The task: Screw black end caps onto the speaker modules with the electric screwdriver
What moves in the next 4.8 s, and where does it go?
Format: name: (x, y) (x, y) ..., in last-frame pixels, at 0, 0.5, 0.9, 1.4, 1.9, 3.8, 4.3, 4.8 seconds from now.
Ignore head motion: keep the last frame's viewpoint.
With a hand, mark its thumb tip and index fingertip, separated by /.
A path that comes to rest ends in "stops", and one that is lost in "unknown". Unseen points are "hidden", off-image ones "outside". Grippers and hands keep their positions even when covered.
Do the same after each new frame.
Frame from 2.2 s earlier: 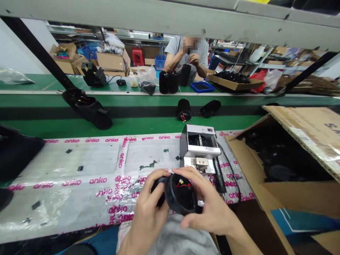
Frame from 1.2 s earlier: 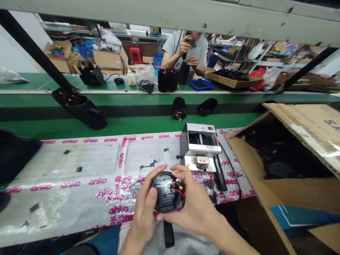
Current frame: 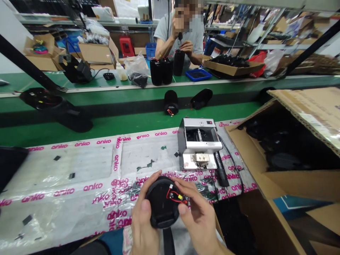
black electric screwdriver: (220, 169) (220, 169) (220, 169) (220, 169) (274, 183) hidden hidden hidden
left hand: (143, 198)/(155, 179) (146, 213)/(151, 173) (145, 189)/(156, 174) (151, 177)/(168, 179) (158, 176)/(175, 180) (156, 173)/(173, 187) (161, 179)/(169, 186) (157, 175)/(170, 178)
right hand: (177, 205)/(175, 186) (176, 196)/(172, 181) (173, 195)/(168, 181) (228, 150)/(226, 152) (294, 160)/(253, 147) unknown

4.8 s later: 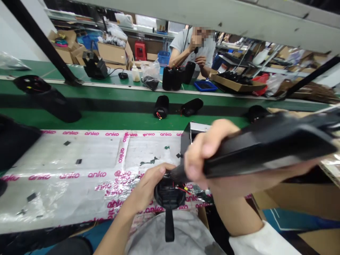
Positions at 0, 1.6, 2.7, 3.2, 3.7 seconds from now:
black electric screwdriver: hidden (273, 185) hidden (248, 186) (300, 161)
left hand: (165, 167)/(175, 173) (183, 201)/(177, 198) unknown

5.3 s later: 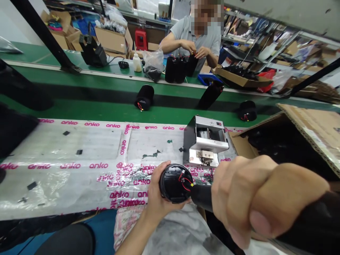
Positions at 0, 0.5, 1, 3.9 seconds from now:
black cylindrical speaker module: (175, 184) (176, 185) (175, 184) (166, 183)
black end cap with strap: (176, 183) (176, 184) (176, 183) (169, 182)
black electric screwdriver: (271, 216) (254, 217) (266, 201) (299, 161)
left hand: (189, 198)/(165, 165) (189, 199)/(165, 166) (187, 197)/(164, 166) (176, 194)/(159, 164)
right hand: (257, 225)/(250, 248) (222, 233)/outside (259, 202)/(237, 223) outside/(292, 155)

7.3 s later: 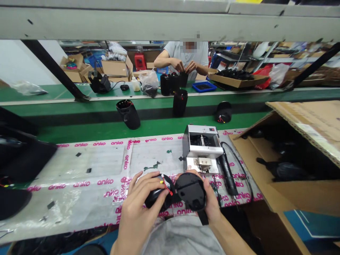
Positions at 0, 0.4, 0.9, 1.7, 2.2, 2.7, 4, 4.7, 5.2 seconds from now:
black cylindrical speaker module: (160, 192) (158, 196) (157, 196) (160, 196) (161, 198) (158, 197) (164, 202) stops
black end cap with strap: (191, 191) (188, 193) (181, 181) (180, 187) (178, 188) (170, 194) (166, 199) stops
left hand: (163, 189)/(164, 192) (158, 188)/(162, 189) (161, 188)/(160, 187) (165, 189)/(170, 190) (165, 187)/(167, 192) (158, 193)/(161, 195) (148, 199)/(161, 179) (157, 194)/(160, 194) (166, 191)/(171, 193)
right hand: (204, 176)/(184, 176) (201, 176)/(181, 178) (192, 179)/(176, 167) (189, 201)/(179, 175) (193, 198)/(179, 178) (172, 228)/(166, 185) (156, 225)/(169, 179) (171, 225)/(171, 181) (171, 227)/(172, 182)

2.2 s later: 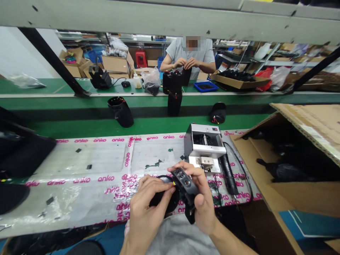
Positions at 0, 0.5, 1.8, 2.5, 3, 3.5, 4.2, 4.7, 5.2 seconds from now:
black cylindrical speaker module: (165, 196) (161, 195) (168, 199) (168, 199) (169, 198) (171, 198) (176, 194) (179, 192) (180, 193)
black end cap with strap: (184, 186) (176, 191) (169, 197) (169, 198) (171, 197) (172, 197) (177, 192) (179, 191) (180, 192)
left hand: (168, 185)/(171, 190) (161, 191)/(165, 193) (152, 196)/(163, 177) (160, 192)/(163, 191) (170, 189)/(175, 191) (171, 191)/(176, 194) (159, 195)/(167, 177) (162, 186)/(170, 173) (175, 169)/(185, 174)
right hand: (200, 196)/(184, 176) (179, 225)/(172, 183) (159, 222)/(173, 177) (176, 222)/(175, 179) (176, 225)/(176, 180) (174, 224)/(174, 179) (190, 203)/(182, 175) (191, 197)/(188, 177) (190, 208)/(187, 177)

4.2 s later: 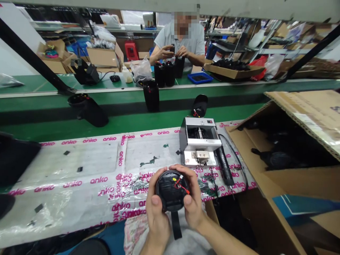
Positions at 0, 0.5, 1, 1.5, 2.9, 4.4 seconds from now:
black electric screwdriver: (224, 166) (224, 166) (224, 166) (224, 166) hidden (276, 177)
left hand: (153, 194)/(162, 174) (157, 185)/(165, 170) (170, 166)/(180, 170) (169, 168)/(185, 172) (169, 169)/(184, 175) (172, 167)/(188, 173)
right hand: (186, 200)/(177, 171) (187, 194)/(184, 173) (186, 205)/(183, 173) (180, 208)/(182, 176) unknown

